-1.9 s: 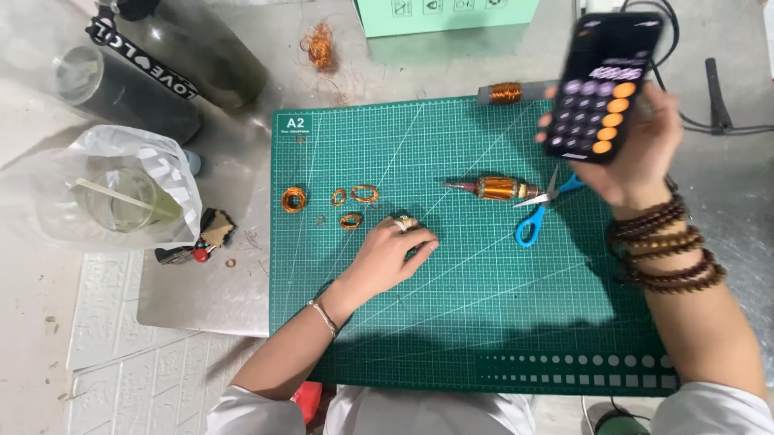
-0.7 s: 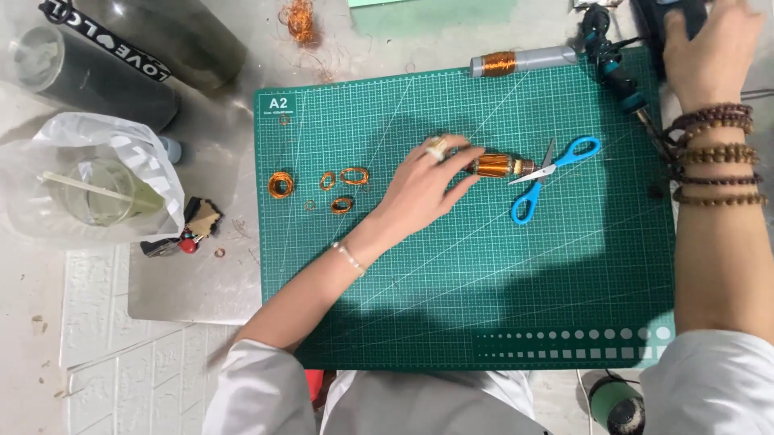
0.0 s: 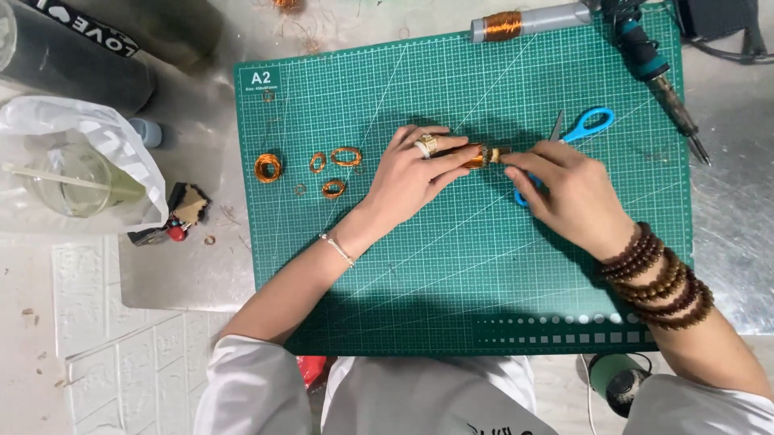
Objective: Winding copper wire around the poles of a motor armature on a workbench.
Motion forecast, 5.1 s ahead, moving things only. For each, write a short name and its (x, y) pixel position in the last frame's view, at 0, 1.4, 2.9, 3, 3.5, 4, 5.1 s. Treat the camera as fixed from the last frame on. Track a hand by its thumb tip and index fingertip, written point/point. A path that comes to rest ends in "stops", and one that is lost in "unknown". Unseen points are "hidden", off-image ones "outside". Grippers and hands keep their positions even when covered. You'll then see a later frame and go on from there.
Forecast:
left hand: (468, 169)/(478, 152) (459, 157)/(463, 155) (465, 154)/(468, 149) (464, 154)/(469, 149) (456, 158)/(460, 142) (452, 157)/(462, 148) (464, 153)/(477, 144)
right hand: (508, 169)/(504, 158) (499, 153)/(501, 163) (512, 153)/(516, 151) (509, 156)/(513, 153) (509, 171)/(510, 171) (510, 170)/(510, 166) (502, 155)/(507, 144)

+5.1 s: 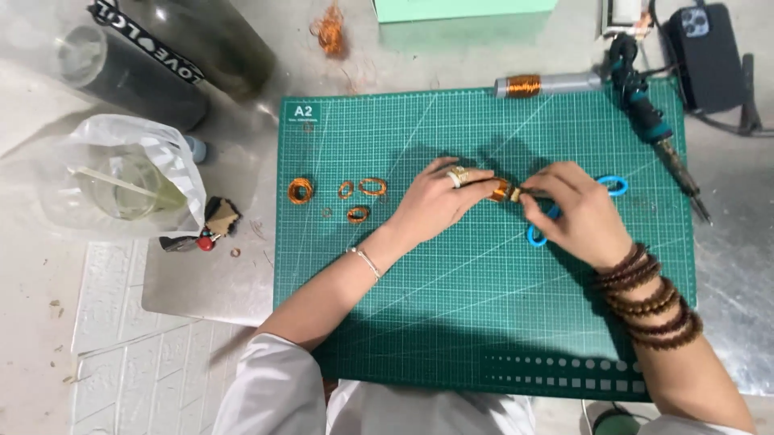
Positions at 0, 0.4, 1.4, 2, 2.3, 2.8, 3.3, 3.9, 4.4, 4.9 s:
right hand: (519, 199)/(524, 190) (514, 194)/(516, 192) (515, 193)/(515, 196) (551, 182)/(560, 178) (504, 196)/(504, 187) (507, 189)/(508, 193) (535, 186)/(539, 191) (509, 192)/(510, 192) (512, 201)/(516, 203) (522, 199)/(516, 199)

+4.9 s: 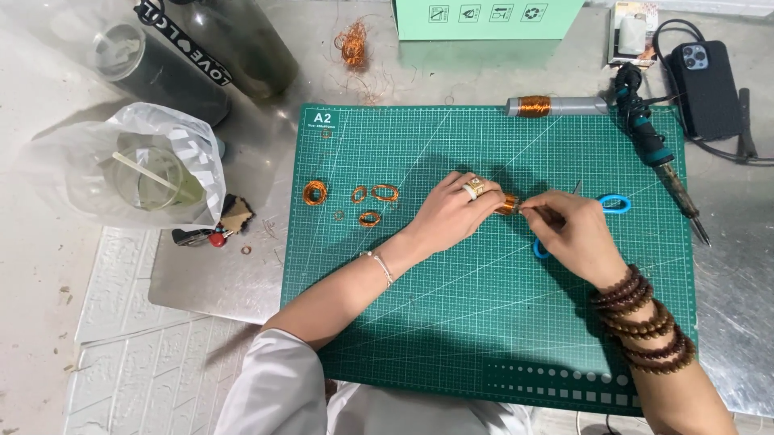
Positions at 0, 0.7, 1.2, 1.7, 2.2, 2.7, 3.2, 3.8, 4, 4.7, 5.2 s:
right hand: (529, 211)/(523, 211) (544, 205)/(548, 209) (514, 207)/(514, 206) (512, 202)/(513, 206) (532, 194)/(531, 197) (532, 207)/(535, 187) (515, 202)/(510, 203) (534, 200)/(524, 207) (534, 199)/(523, 206) (546, 214)/(523, 206) (536, 213)/(527, 206)

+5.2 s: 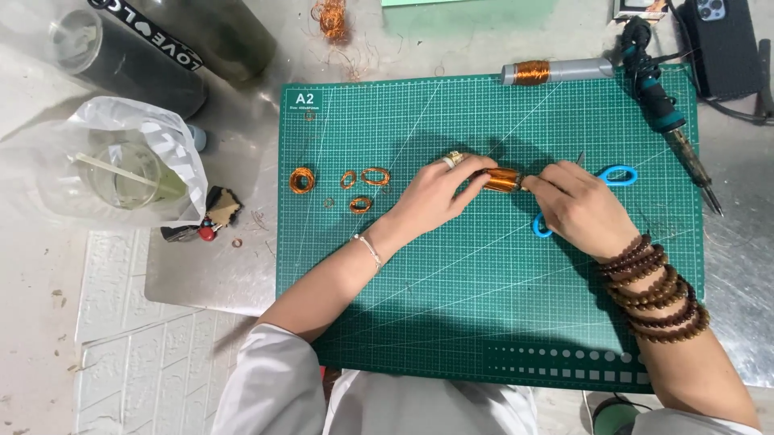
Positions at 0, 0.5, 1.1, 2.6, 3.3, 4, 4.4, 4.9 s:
left hand: (487, 181)/(494, 166) (487, 187)/(500, 177) (466, 185)/(509, 175) (474, 182)/(510, 177) (481, 186)/(513, 176) (469, 185)/(507, 177) (477, 186)/(505, 178) (483, 186)/(502, 177)
right hand: (539, 189)/(528, 182) (537, 189)/(527, 180) (537, 192)/(529, 180) (543, 182)/(544, 185) (530, 185)/(536, 176) (521, 191)/(524, 183) (521, 184)/(523, 181) (527, 177)/(525, 177)

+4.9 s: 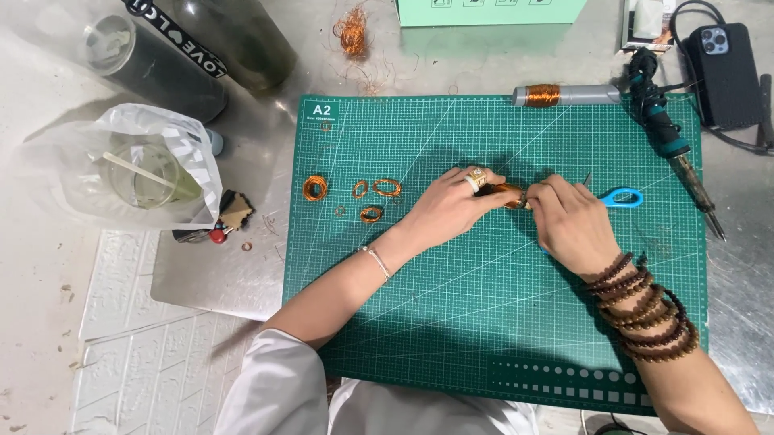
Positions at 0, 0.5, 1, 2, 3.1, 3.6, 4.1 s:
left hand: (491, 203)/(510, 195) (498, 202)/(509, 194) (498, 204)/(508, 196) (495, 205)/(503, 191) (494, 195)/(494, 196) stops
right hand: (534, 196)/(531, 196) (542, 195)/(538, 198) (547, 196)/(540, 202) (550, 192)/(542, 200) (543, 189)/(537, 191) (527, 200)/(526, 191) (516, 201)/(517, 201)

